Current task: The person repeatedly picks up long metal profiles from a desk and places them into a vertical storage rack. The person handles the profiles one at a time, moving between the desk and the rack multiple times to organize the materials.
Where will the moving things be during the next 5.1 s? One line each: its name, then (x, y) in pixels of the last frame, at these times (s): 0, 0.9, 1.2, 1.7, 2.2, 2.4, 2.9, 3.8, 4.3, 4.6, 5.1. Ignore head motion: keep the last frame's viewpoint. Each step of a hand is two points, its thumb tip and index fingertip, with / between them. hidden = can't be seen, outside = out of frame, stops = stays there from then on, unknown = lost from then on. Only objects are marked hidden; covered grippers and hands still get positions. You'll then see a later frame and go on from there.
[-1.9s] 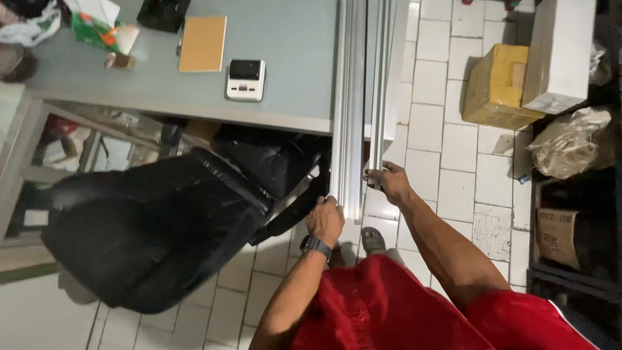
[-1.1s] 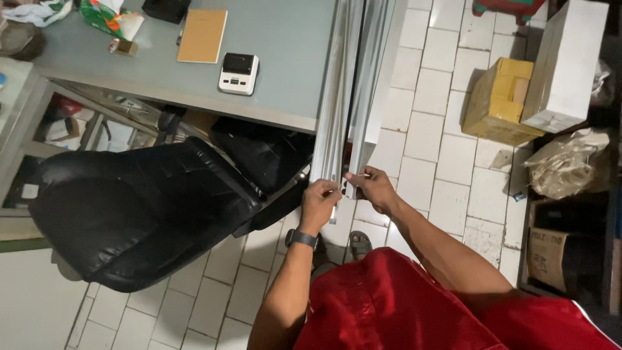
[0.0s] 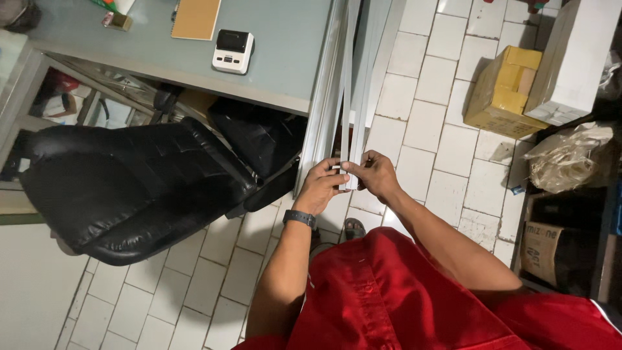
grey aluminium profile: (363, 87) (362, 102) (361, 100) (365, 100) (366, 102) (367, 104) (373, 107) (216, 121) (51, 217) outside outside
light silver aluminium profile: (347, 87) (346, 102) (348, 100) (353, 100) (355, 103) (355, 105) (368, 106) (233, 104) (111, 160) (48, 197) outside
left hand: (351, 183)/(346, 168) (351, 193)/(346, 179) (354, 193)/(352, 182) (356, 195)/(351, 183) (357, 199)/(352, 188) (356, 201)/(355, 191) (364, 214)/(360, 191) (285, 214)/(266, 190) (167, 285)/(132, 265) (114, 313)/(81, 296) outside/(65, 344)
right hand: (346, 170)/(359, 173) (360, 171)/(361, 168) (363, 181)/(370, 158) (356, 177)/(357, 170) (359, 180)/(362, 180) (361, 183)/(366, 183) (361, 162)/(374, 157) (226, 146)/(228, 143) (62, 232)/(72, 220) outside outside

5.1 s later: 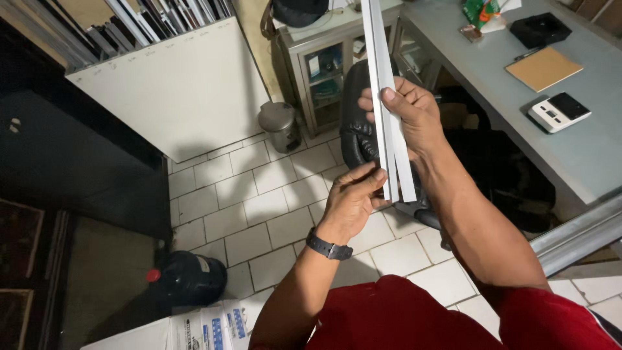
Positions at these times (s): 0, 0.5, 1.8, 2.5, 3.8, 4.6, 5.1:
grey aluminium profile: (387, 83) (368, 84) (274, 34) outside outside outside outside
light silver aluminium profile: (375, 83) (347, 85) (214, 25) outside outside outside outside
left hand: (385, 178)/(381, 168) (373, 174)/(370, 168) (289, 137)/(287, 122) (212, 81)/(208, 77) outside (166, 18)/(166, 17) (165, 15)/(166, 16)
right hand: (382, 94)/(380, 93) (361, 96)/(361, 93) (277, 92)/(286, 86) (176, 3)/outside outside (162, 6)/(160, 5) (164, 12)/(163, 10)

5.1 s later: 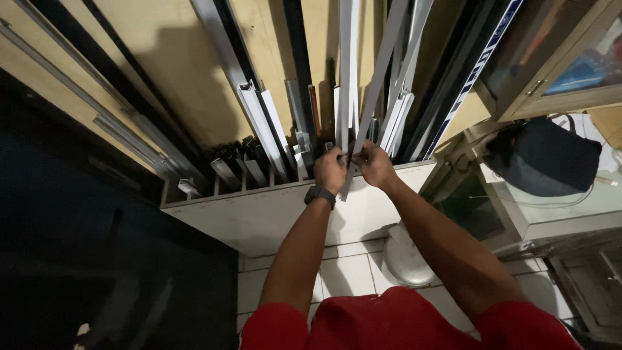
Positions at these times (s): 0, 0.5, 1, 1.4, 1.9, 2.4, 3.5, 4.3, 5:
grey aluminium profile: (376, 83) (369, 89) (338, 93) (310, 82) (313, 83) (304, 91) (304, 139) hidden hidden
light silver aluminium profile: (345, 68) (349, 76) (322, 91) stops
left hand: (347, 159)/(346, 157) (346, 157)/(348, 154) (336, 138)/(329, 128) (314, 105)/(304, 93) (313, 151)/(307, 142) (308, 159)/(308, 150) (305, 173)/(295, 149) (303, 151)/(300, 154) (306, 188)/(296, 169)
right hand: (351, 159)/(348, 152) (348, 164)/(345, 158) (331, 148)/(331, 144) (306, 112)/(307, 106) (317, 151)/(308, 145) (314, 165)/(306, 159) (312, 172)/(314, 148) (301, 163)/(299, 156) (329, 197)/(327, 185)

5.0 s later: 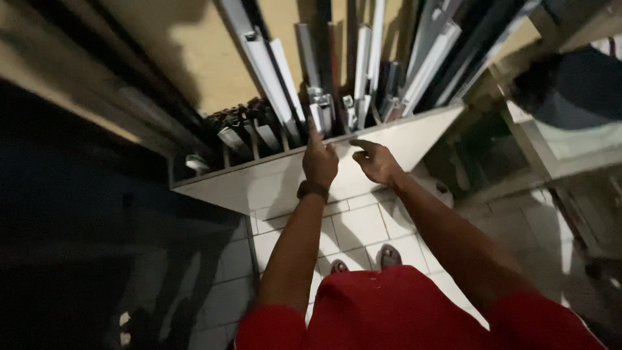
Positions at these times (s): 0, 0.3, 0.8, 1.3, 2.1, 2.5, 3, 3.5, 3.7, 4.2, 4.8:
left hand: (329, 150)/(315, 130) (336, 152)/(319, 125) (463, 290)/(463, 278) outside outside outside outside outside outside outside outside
right hand: (354, 157)/(349, 144) (392, 191)/(390, 187) (469, 283)/(466, 275) outside outside outside outside outside outside outside outside

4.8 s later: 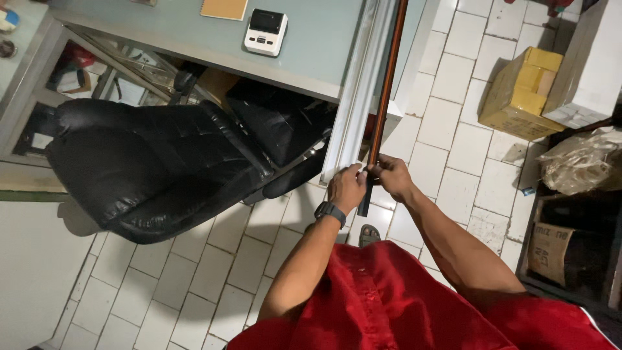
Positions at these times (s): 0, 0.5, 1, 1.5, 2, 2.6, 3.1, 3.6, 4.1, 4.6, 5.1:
black metal profile: (383, 97) (401, 84) (436, 49) (424, 65) (413, 82) (383, 128) (394, 106) (382, 69) (241, 85) (83, 146) outside
brown metal profile: (389, 78) (407, 57) (444, 12) hidden hidden hidden (415, 68) (410, 42) (226, 66) (20, 156) outside
left hand: (361, 176)/(361, 170) (398, 159)/(406, 143) (455, 92)/(456, 89) (448, 154)/(441, 141) (412, 215)/(397, 187) (351, 267)/(346, 244) (385, 191)/(383, 188) (391, 123)/(387, 119) (239, 160)/(235, 142) (95, 239)/(82, 219) (52, 344)/outside
right hand: (365, 169)/(368, 161) (395, 108)/(400, 110) (441, 53)/(448, 39) (425, 82)/(423, 79) (404, 114)/(401, 122) (368, 181)/(381, 184) (385, 165)/(391, 166) (388, 119)/(393, 116) (247, 144)/(244, 131) (90, 225)/(75, 206) outside

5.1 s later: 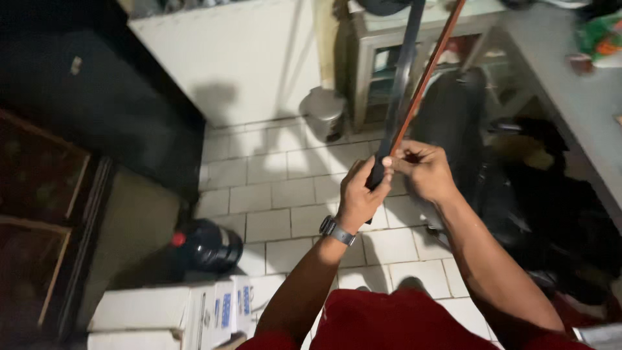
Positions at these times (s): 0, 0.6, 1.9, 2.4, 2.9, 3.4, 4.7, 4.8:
black metal profile: (399, 87) (274, 25) outside outside outside outside outside outside
brown metal profile: (430, 68) (288, 6) outside outside outside outside hidden hidden
left hand: (389, 180)/(379, 160) (291, 119)/(282, 104) outside outside outside outside outside outside
right hand: (381, 167)/(387, 165) (282, 103)/(285, 100) outside outside outside outside (242, 5)/(243, 4) (242, 3)/(243, 3)

